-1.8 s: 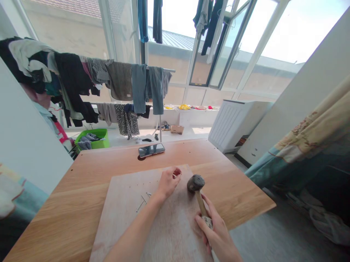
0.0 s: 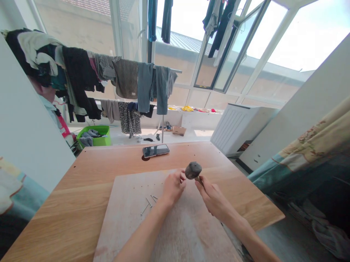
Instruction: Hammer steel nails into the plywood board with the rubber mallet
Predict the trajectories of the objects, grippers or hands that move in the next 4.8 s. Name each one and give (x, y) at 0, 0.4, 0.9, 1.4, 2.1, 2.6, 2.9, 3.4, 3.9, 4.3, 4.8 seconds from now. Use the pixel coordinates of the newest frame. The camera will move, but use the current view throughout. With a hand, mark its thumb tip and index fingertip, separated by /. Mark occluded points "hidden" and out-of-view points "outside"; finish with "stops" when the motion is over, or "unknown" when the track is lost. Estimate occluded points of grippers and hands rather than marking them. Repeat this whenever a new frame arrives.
black rubber mallet: (203, 187) (202, 188) (208, 189) (209, 199) (209, 200) (209, 200) (209, 199) (211, 200) (194, 190) (192, 192) (199, 200)
left hand: (182, 182)/(187, 175) (182, 183)/(187, 176) (183, 183)/(186, 176) (187, 182)/(186, 172) (165, 212)/(172, 210) (174, 179)/(178, 177) (176, 180)/(178, 180) stops
right hand: (196, 182)/(193, 182) (195, 183)/(191, 184) (201, 187)/(197, 186) (210, 205)/(199, 193) (203, 203)/(198, 195) (204, 202)/(197, 195) (204, 196)/(198, 196) (204, 192)/(201, 197) (187, 183)/(183, 184) (187, 184)/(182, 184) unknown

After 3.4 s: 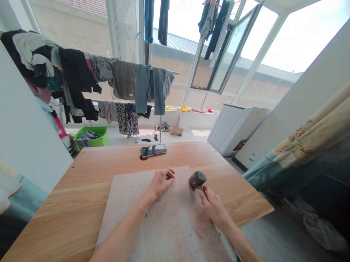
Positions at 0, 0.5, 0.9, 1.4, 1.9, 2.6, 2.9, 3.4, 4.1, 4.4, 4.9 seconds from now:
black rubber mallet: (206, 196) (190, 186) (188, 188) (195, 197) (202, 205) (202, 204) (202, 205) (203, 204) (187, 193) (179, 192) (184, 203)
left hand: (173, 179)/(176, 177) (173, 179)/(176, 175) (172, 179)/(176, 175) (172, 180)/(176, 175) (164, 199)/(166, 196) (165, 176)/(168, 175) (167, 179)/(170, 175) (167, 179)/(170, 180) (166, 180)/(170, 175) (163, 182)/(169, 178) (161, 191)/(162, 185)
right hand: (200, 188)/(197, 193) (184, 180)/(180, 182) (183, 181)/(178, 181) unknown

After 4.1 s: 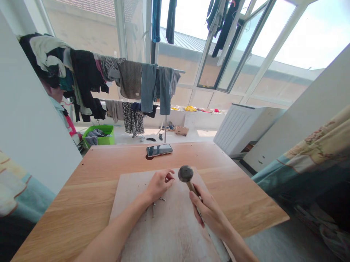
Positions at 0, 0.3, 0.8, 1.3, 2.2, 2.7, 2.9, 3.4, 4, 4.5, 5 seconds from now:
black rubber mallet: (195, 195) (186, 194) (192, 206) (192, 209) (193, 209) (189, 205) (181, 194) (177, 197) (183, 212) stops
steel nail: hidden hidden hidden (164, 194) (166, 179) stops
steel nail: hidden hidden hidden hidden hidden hidden hidden hidden (158, 200) (158, 179) (160, 179)
left hand: (172, 180)/(176, 176) (169, 182)/(175, 179) (167, 192)/(168, 186) (161, 197)/(163, 195) (164, 182)/(168, 183) (166, 182)/(170, 177) (166, 182)/(169, 178) (167, 183)/(169, 179) (155, 201)/(155, 199) (153, 184)/(157, 186) (157, 183)/(162, 183)
right hand: (189, 192)/(184, 190) (179, 189)/(179, 194) (187, 203)/(184, 206) (189, 209)/(183, 204) (189, 208)/(183, 205) (183, 201)/(180, 202) (176, 189)/(173, 191) (171, 193)/(170, 194) (178, 210)/(175, 205) stops

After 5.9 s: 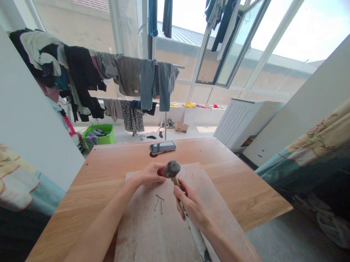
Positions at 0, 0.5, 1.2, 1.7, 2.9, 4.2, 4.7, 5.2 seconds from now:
black rubber mallet: (179, 189) (177, 192) (188, 206) (188, 206) (172, 193) (187, 212) stops
steel nail: (160, 197) (160, 197) (161, 198) (157, 175) (157, 179) stops
steel nail: (156, 204) (156, 204) (156, 204) (156, 204) (156, 204) hidden (150, 179) (152, 181)
left hand: (165, 181)/(166, 178) (166, 181)/(168, 178) (155, 197)/(160, 198) (156, 177)/(160, 172) (156, 181)/(160, 177) (161, 216)/(164, 213) (150, 179)/(152, 172) (153, 180)/(155, 171)
right hand: (173, 185)/(173, 190) (171, 187)/(169, 189) (183, 204)/(179, 201) (183, 203)/(179, 202) (165, 189)/(166, 194) (182, 214)/(178, 210) stops

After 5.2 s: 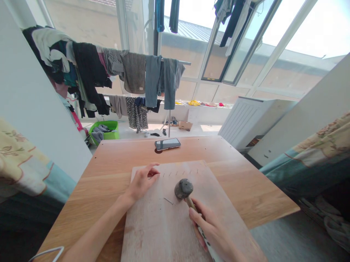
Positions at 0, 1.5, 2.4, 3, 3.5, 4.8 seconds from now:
black rubber mallet: (192, 207) (191, 203) (194, 204) (166, 189) (174, 192) (203, 197)
plywood board: (181, 207) (181, 207) (181, 207) (181, 207) (181, 207) (202, 200)
steel nail: (168, 201) (168, 201) (151, 176) (150, 176) (150, 176) hidden
left hand: (158, 175)/(160, 166) (165, 197)/(169, 198) (150, 177)/(153, 176) (148, 178)/(151, 172) (150, 178)/(152, 169) unknown
right hand: (188, 207)/(182, 205) (186, 201)/(186, 206) (190, 204)/(183, 200) (160, 185)/(159, 188) (168, 190)/(164, 185) (251, 204)/(247, 193)

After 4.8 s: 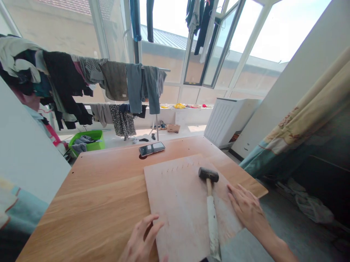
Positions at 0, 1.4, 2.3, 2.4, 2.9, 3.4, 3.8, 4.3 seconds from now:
plywood board: (189, 200) (165, 203) (166, 201) (166, 201) (166, 201) (166, 201) (156, 209) (110, 220)
right hand: (229, 195)/(226, 186) (193, 167)/(190, 164) (169, 167)/(168, 165) (167, 168)/(167, 166) (160, 169)/(159, 173) (195, 170)/(191, 167) (197, 196)/(194, 185) (162, 209)/(160, 193)

